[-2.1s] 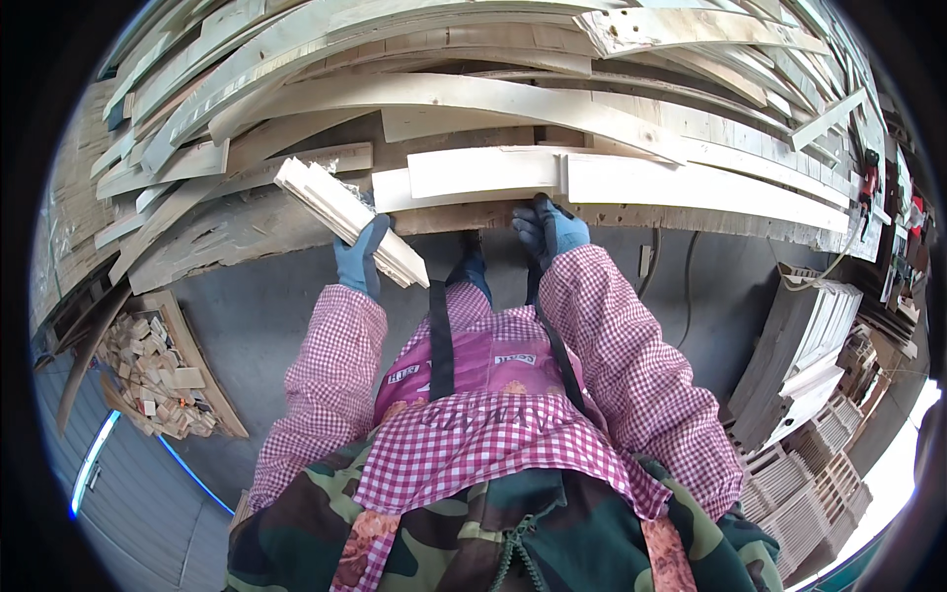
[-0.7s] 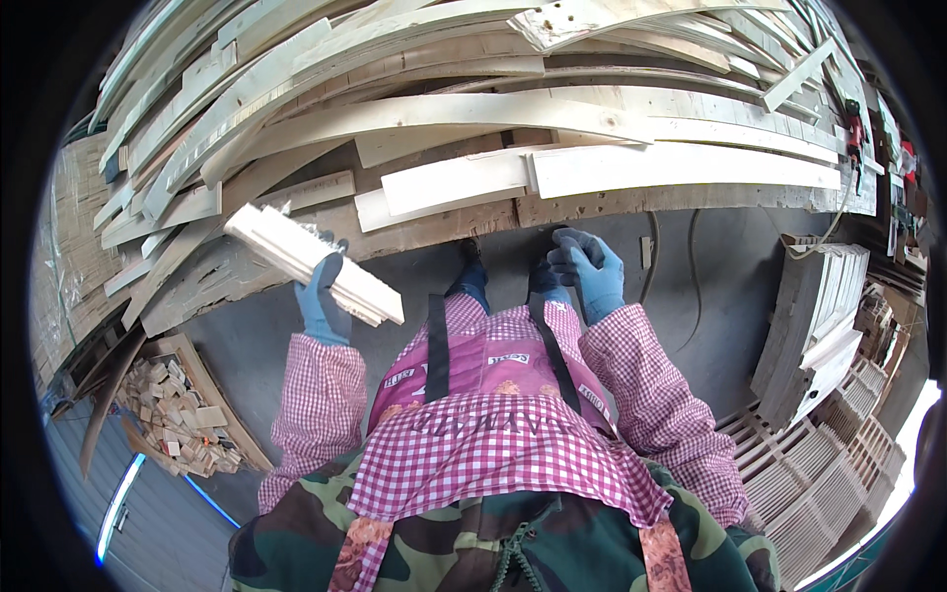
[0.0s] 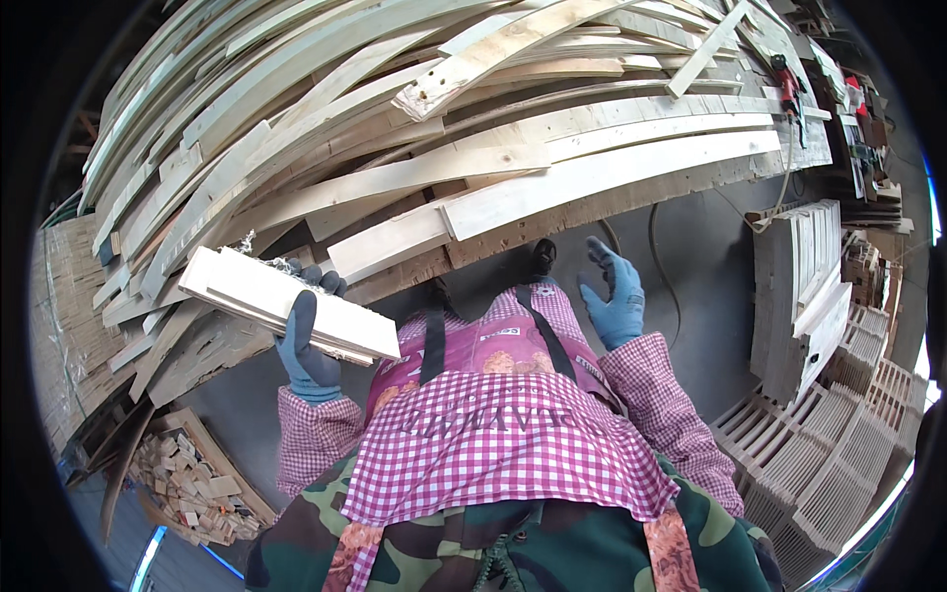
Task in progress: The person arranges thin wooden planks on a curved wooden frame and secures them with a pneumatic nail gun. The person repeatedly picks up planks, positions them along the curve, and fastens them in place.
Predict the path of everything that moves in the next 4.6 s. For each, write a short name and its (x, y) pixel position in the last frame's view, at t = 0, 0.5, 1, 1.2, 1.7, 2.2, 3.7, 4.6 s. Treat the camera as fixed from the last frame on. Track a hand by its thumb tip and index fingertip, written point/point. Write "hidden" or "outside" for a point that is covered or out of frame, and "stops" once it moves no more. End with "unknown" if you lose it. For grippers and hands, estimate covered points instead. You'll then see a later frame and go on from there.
bundle of short thin wooden slats: (289, 305) (410, 298) (458, 304) (448, 284) (433, 342) (443, 354) (453, 340) (452, 340)
long white wooden plank: (621, 167) (632, 179) (627, 179) (624, 179) (613, 182) (553, 109) (579, 104) (579, 104)
long pale plank with a dark knot: (402, 237) (402, 237) (402, 237) (402, 237) (402, 237) (402, 237) (579, 174) (571, 177)
left hand: (307, 294)/(300, 267) (409, 274)/(394, 264) (464, 282)/(446, 271) (466, 258)/(427, 247) (439, 308)/(412, 308) (429, 327)/(420, 325) (426, 318)/(430, 315) (430, 314)/(433, 316)
right hand: (588, 286)/(596, 244) (646, 192)/(632, 141) (648, 168)/(628, 150) (672, 179)/(647, 143) (701, 156)/(671, 127) (672, 107)/(650, 73) (622, 183)/(602, 146) (613, 188)/(593, 149)

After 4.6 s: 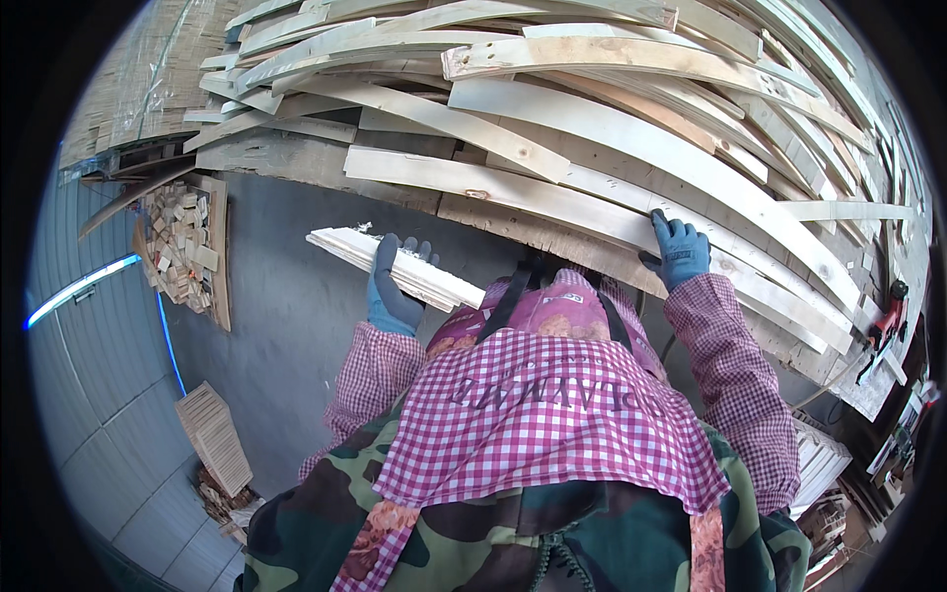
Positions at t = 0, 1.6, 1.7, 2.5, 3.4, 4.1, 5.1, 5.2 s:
bundle of short thin wooden slats: (395, 269) (341, 190) (332, 177) (423, 250) (414, 271) (441, 223) (350, 189) (349, 190)
long pale plank with a dark knot: (607, 219) (622, 195) (621, 174) (677, 25) stops
long cream plank with a brown spot: hidden (671, 244) (671, 244) (671, 244) (582, 252) (587, 222) (593, 238) (594, 241)
left hand: (390, 238)/(398, 242) (335, 188)/(349, 153) (310, 162)/(329, 127) (399, 215)/(425, 219) (400, 245)/(418, 243) (444, 200)/(452, 199) (368, 184)/(359, 179) (367, 183)/(358, 182)
right hand: (646, 259)/(655, 213) (672, 248)/(680, 205) (667, 204)/(675, 156) (694, 209)/(708, 156) (625, 297)/(632, 238) (595, 250)/(590, 202) (685, 293)/(696, 249) (684, 294)/(695, 251)

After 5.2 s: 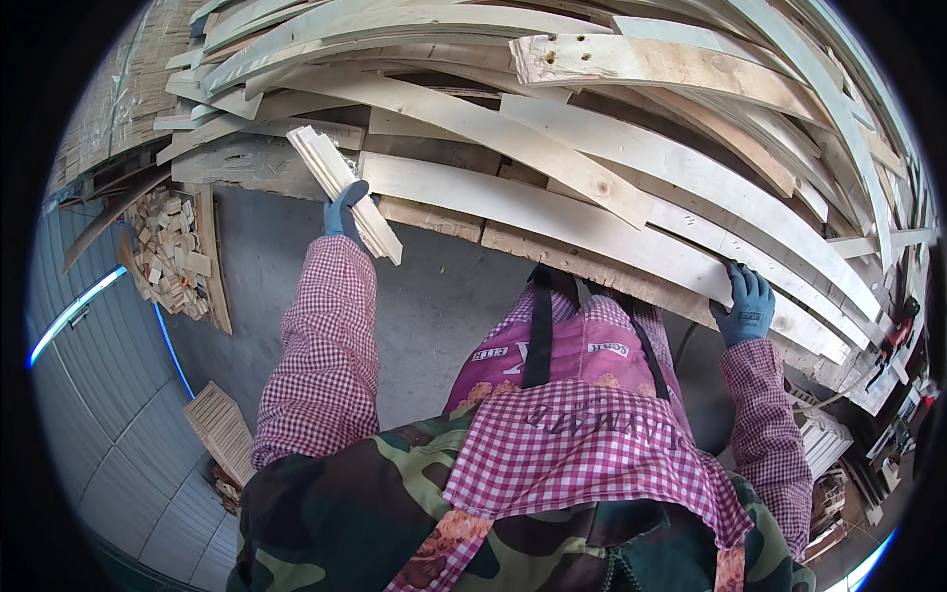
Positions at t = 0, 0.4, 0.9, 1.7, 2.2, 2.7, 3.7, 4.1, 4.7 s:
bundle of short thin wooden slats: (345, 194) (346, 190) (343, 190) (321, 191) (787, 263) (762, 265) (701, 257) (684, 249) (692, 255)
long cream plank with a brown spot: (621, 240) (629, 248) (640, 247) (642, 244) (630, 222) stops
short white wooden slat: hidden hidden hidden hidden (805, 291) (844, 367) (836, 343) (826, 333) (818, 330)
left hand: (366, 186)/(354, 183) (353, 185)/(355, 186) (360, 179)/(361, 186) (334, 176)/(333, 182) (790, 320)/(790, 267) (742, 312)/(744, 257) (681, 296)/(680, 245) (666, 292)/(658, 232) (675, 300)/(666, 243)
right hand: (716, 305)/(732, 263) (711, 304)/(725, 263) (699, 291)/(710, 259) (694, 300)/(717, 260) (735, 356)/(740, 297) (811, 342)/(804, 339) (796, 320)/(790, 333) (817, 326)/(827, 333) (815, 325)/(824, 329)

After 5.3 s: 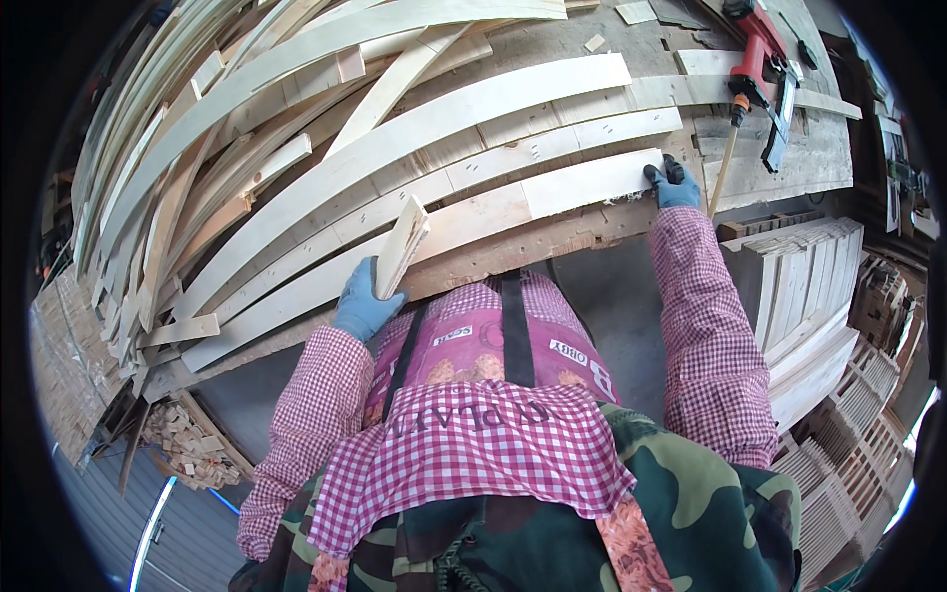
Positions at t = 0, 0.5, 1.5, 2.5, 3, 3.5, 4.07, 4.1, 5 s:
bundle of short thin wooden slats: (401, 247) (403, 249) (398, 246) (330, 304) (281, 362) (260, 346) (221, 308) (221, 305) (234, 340)
long white wooden plank: (377, 148) (377, 148) (377, 148) (318, 185) (287, 220) (330, 211) (355, 194) (362, 188) (400, 188)
short white wooden slat: (592, 182) (592, 183) (586, 182) (498, 226) stops
left hand: (404, 297)/(379, 264) (404, 299)/(380, 264) (403, 297)/(368, 256) (365, 316)/(347, 292) (274, 356)/(270, 328) (252, 344)/(251, 320) (217, 300)/(213, 282) (217, 300)/(211, 280) (228, 344)/(225, 298)
right hand: (645, 169)/(665, 159) (648, 167)/(666, 164) (635, 172)/(658, 159) (509, 132)/(476, 75) (531, 129)/(499, 83) (568, 176)/(535, 115) (549, 164)/(534, 107) (548, 165)/(533, 109) (625, 167)/(595, 150)

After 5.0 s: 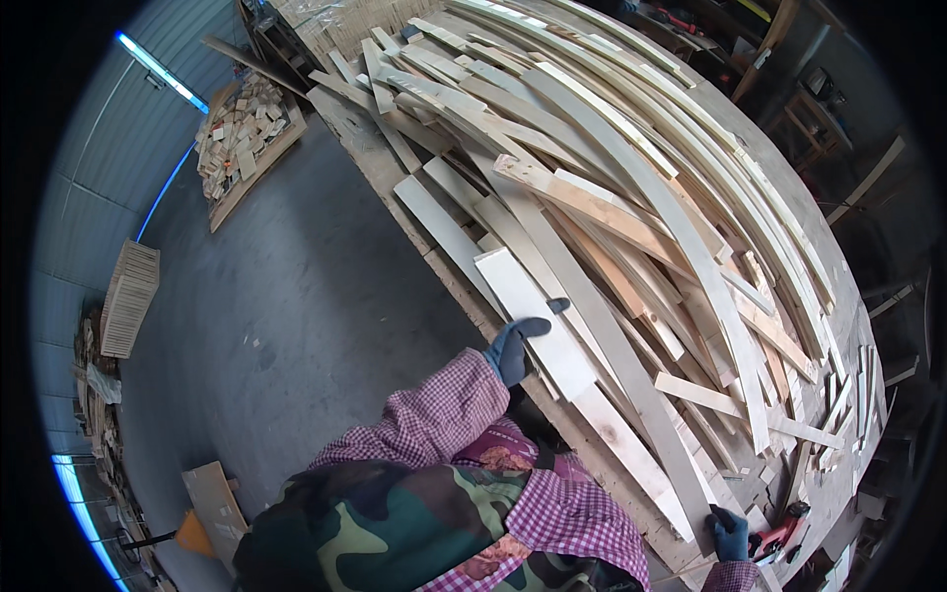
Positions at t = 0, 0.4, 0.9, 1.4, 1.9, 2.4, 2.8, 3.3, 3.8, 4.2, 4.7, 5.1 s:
bundle of short thin wooden slats: (536, 323) (553, 309) (521, 381) (509, 361) (519, 358) (523, 350) (520, 302) (518, 292) (516, 309) (544, 277) (449, 293) (442, 333)
long pale plank with a dark knot: (688, 237) (688, 237) (688, 237) (688, 237) (688, 237) (688, 237) (688, 237) (688, 237) (654, 234) (638, 254) (559, 344) (544, 390)
long tan wooden plank: (621, 355) (622, 391) (568, 435) (604, 437) (605, 432) (600, 421) (612, 370) (607, 345) stops
left hand: (546, 328)/(569, 306) (566, 308)/(579, 290) (533, 379)/(539, 358) (522, 357)/(523, 339) (532, 354)/(533, 335) (537, 347)/(539, 322) (531, 297)/(535, 276) (529, 292)/(536, 273) (526, 311)/(535, 281) (554, 284)/(569, 244) (470, 286)/(481, 280) (461, 332)/(466, 328)
right hand: (712, 525)/(711, 508) (705, 559)/(712, 552) (679, 566)/(691, 562) (673, 538)/(686, 537) (677, 536)/(692, 538) (711, 537)/(701, 530) (725, 500)/(714, 488) (725, 416)/(768, 396) (725, 394)/(749, 369) (687, 481)/(716, 449) (657, 534)/(684, 502) (646, 535)/(672, 502)

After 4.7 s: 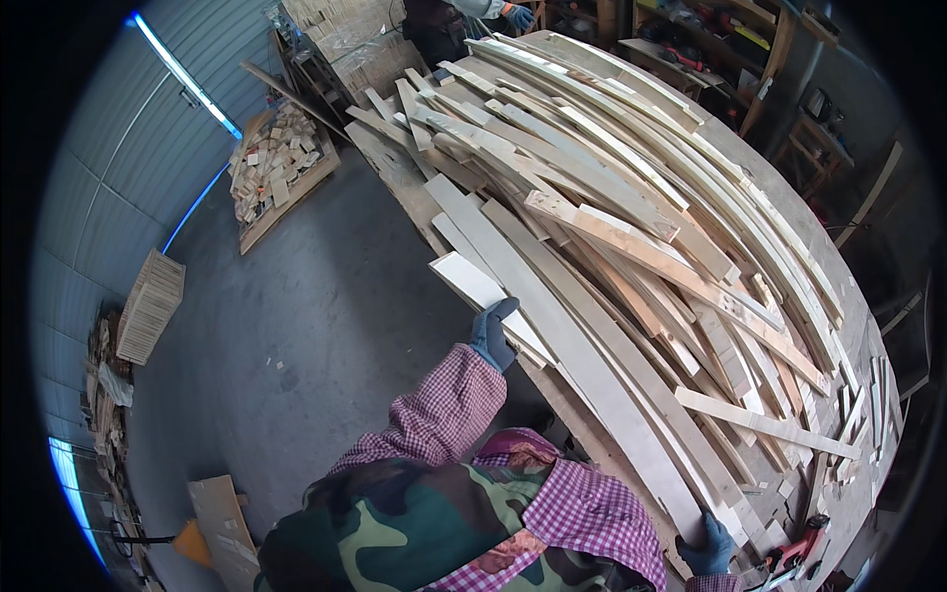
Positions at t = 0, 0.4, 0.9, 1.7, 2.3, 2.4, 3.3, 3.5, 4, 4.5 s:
bundle of short thin wooden slats: (488, 308) (477, 350) (480, 363) (476, 337) (464, 306) (467, 306) (601, 404) (607, 410) (616, 429) (627, 440)
long pale plank with a dark knot: (584, 363) (569, 408) (557, 416) (598, 449) (605, 434) (605, 433) (605, 434) (604, 435) (584, 419) (570, 390)
left hand: (508, 302)/(517, 298) (495, 349)/(499, 346) (492, 361)/(486, 355) (491, 334)/(492, 338) (479, 303)/(475, 296) (483, 303)/(480, 298) (570, 423)/(602, 403) (576, 420)/(605, 408) (585, 433)/(608, 416) (593, 448)/(616, 428)
right hand: (678, 541)/(705, 507) (668, 546)/(692, 510) (659, 563)/(687, 527) (660, 527)/(682, 497) (652, 497)/(666, 471) (651, 496)/(666, 469) (648, 496)/(662, 469) (646, 497)/(659, 469) (644, 502)/(664, 477) (660, 504)/(668, 475)

